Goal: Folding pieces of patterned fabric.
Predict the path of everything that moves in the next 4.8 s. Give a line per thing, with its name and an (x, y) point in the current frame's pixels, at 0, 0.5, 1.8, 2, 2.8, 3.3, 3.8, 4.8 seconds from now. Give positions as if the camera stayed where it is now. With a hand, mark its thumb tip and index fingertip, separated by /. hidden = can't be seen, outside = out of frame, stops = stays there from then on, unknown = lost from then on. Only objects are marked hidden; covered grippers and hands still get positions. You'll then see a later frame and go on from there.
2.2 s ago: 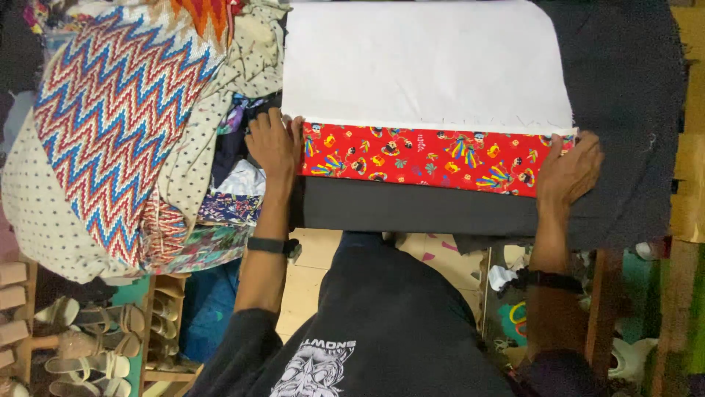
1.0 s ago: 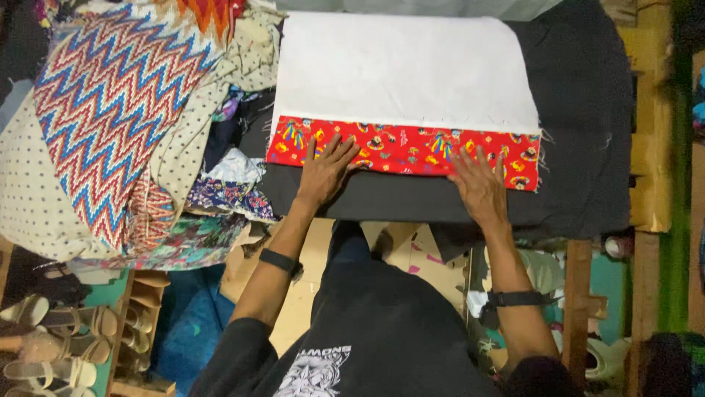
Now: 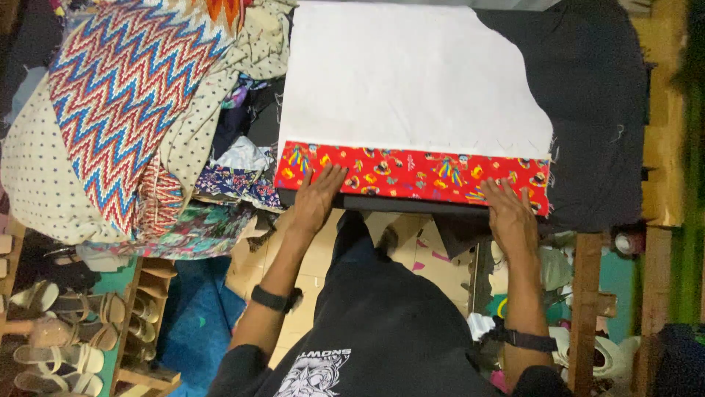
red patterned fabric with white backing: (412, 130) (408, 124) (411, 108) (408, 109) (401, 114) (401, 130) (388, 159) (402, 129)
left hand: (331, 189)/(342, 168) (310, 180)/(315, 176) (311, 112)/(288, 90) (346, 131)/(337, 113) (354, 160)/(367, 137) (338, 182)/(350, 157) (330, 223)/(341, 207) (320, 128)/(315, 118)
right hand: (491, 204)/(484, 182) (521, 191)/(526, 182) (522, 126)/(559, 111) (489, 132)/(512, 108) (440, 165)/(433, 143) (461, 187)/(446, 164) (464, 226)/(445, 206) (470, 129)/(498, 115)

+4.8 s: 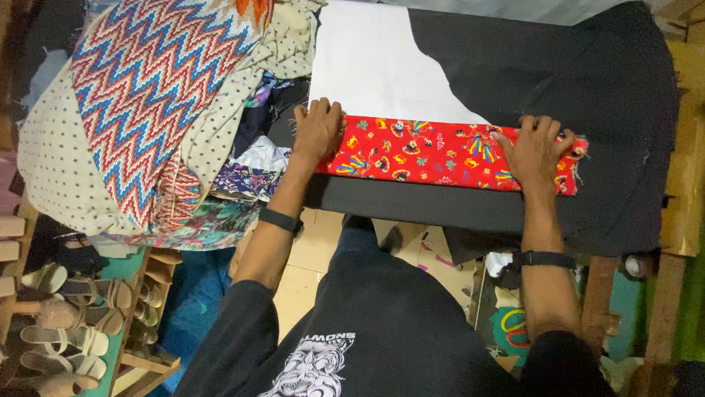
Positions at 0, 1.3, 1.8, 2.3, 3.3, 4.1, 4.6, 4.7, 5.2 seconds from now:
red patterned fabric with white backing: (424, 130) (411, 129) (413, 127) (404, 172) (417, 132) (431, 135) (431, 135) (440, 134) (434, 163)
left hand: (341, 123)/(337, 112) (370, 174)/(370, 146) (354, 172)/(368, 149) (346, 215)/(359, 204) (356, 117)/(342, 107) (370, 151)/(353, 115) (396, 184)/(391, 142) (396, 179)/(391, 146) (379, 193)/(382, 178)
right hand: (494, 135)/(523, 123) (453, 186)/(462, 154) (468, 179)/(459, 160) (473, 224)/(461, 208) (479, 126)/(501, 114) (477, 153)/(503, 123) (451, 187)/(464, 145) (455, 180)/(465, 145) (466, 197)/(462, 183)

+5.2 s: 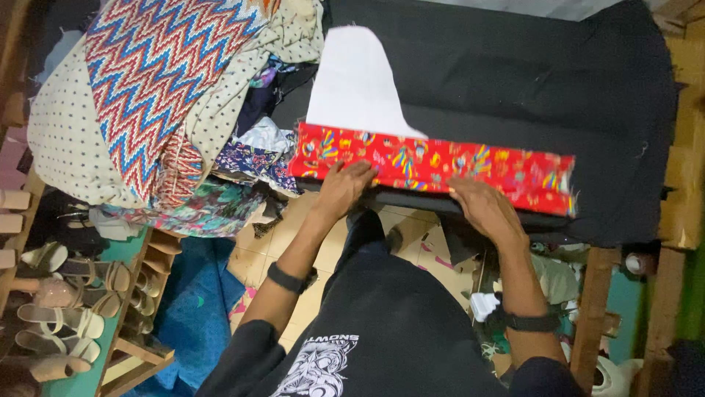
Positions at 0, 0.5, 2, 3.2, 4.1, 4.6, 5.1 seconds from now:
red patterned fabric with white backing: (424, 158) (428, 177) (435, 181) (442, 155) (447, 162) (444, 163) (463, 120)
left hand: (368, 185)/(373, 171) (374, 170)/(360, 166) (363, 182)/(360, 175) (380, 158)/(363, 118) (395, 196)/(395, 198) (394, 169)/(401, 175) (411, 110)/(417, 115)
right hand: (453, 193)/(451, 180) (465, 177)/(477, 178) (471, 192)/(476, 188) (450, 176)/(474, 140) (428, 146)/(435, 125) (436, 142)/(439, 141) (507, 112)/(502, 114)

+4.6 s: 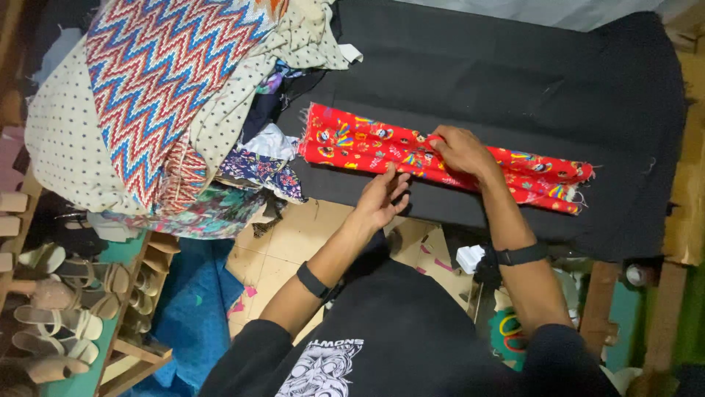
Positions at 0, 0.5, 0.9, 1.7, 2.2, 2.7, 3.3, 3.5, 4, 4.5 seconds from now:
red patterned fabric with white backing: (441, 160) (459, 115) (486, 131) (507, 118) (526, 118) (575, 56) (445, 127) (441, 121) (453, 124) (463, 108)
left hand: (390, 165)/(397, 172) (407, 105)/(413, 111) (443, 111)/(421, 100) (478, 75)/(480, 27) (515, 74)/(528, 19) (512, 45)/(515, 22) (416, 187)/(421, 163) (419, 136)/(395, 115) (439, 112)/(427, 102) (443, 96)/(434, 83)
right hand: (432, 139)/(435, 137) (503, 107)/(498, 109) (559, 99)/(551, 95) (570, 110)/(577, 105) (583, 116)/(597, 101) (611, 91)/(633, 64) (478, 170)/(488, 180) (463, 143)/(481, 136) (470, 158)/(487, 141) (486, 125)/(501, 112)

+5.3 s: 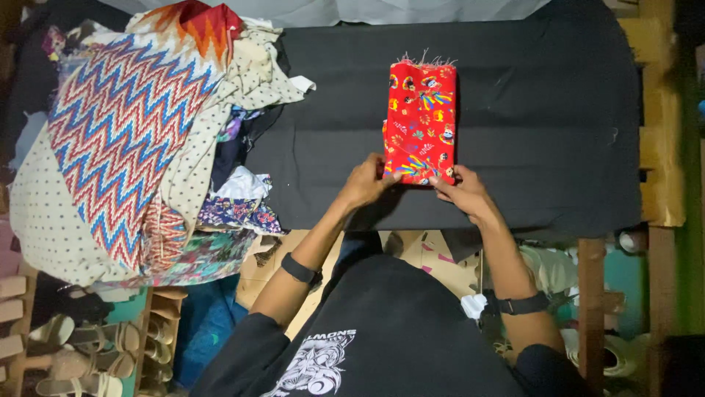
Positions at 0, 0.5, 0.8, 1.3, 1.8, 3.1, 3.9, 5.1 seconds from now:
red patterned fabric with white backing: (421, 124) (415, 142) (418, 142) (417, 148) (414, 151) (414, 148) (407, 191) (462, 298)
left hand: (401, 176)/(380, 165) (387, 194)/(381, 177) (394, 188)/(389, 178) (390, 189)/(374, 198) (381, 173)/(362, 168) (401, 166)/(388, 131) (366, 239)/(381, 212) (421, 282)/(459, 255)
right hand: (433, 179)/(439, 173) (428, 198)/(432, 197) (436, 186)/(437, 194) (432, 194)/(444, 210) (433, 176)/(453, 171) (417, 158)/(440, 122) (430, 244)/(425, 229) (462, 330)/(495, 326)

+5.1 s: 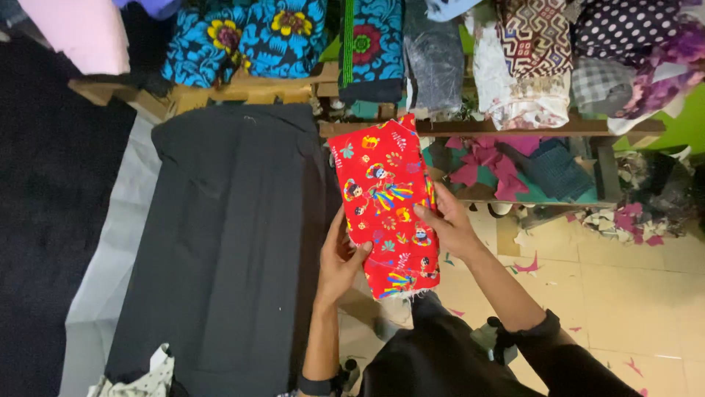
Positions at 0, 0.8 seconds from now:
red patterned fabric with white backing: (388, 207) (446, 74)
left hand: (371, 242)/(350, 206) (422, 98)/(406, 73)
right hand: (416, 209)/(415, 181) (475, 85)/(493, 56)

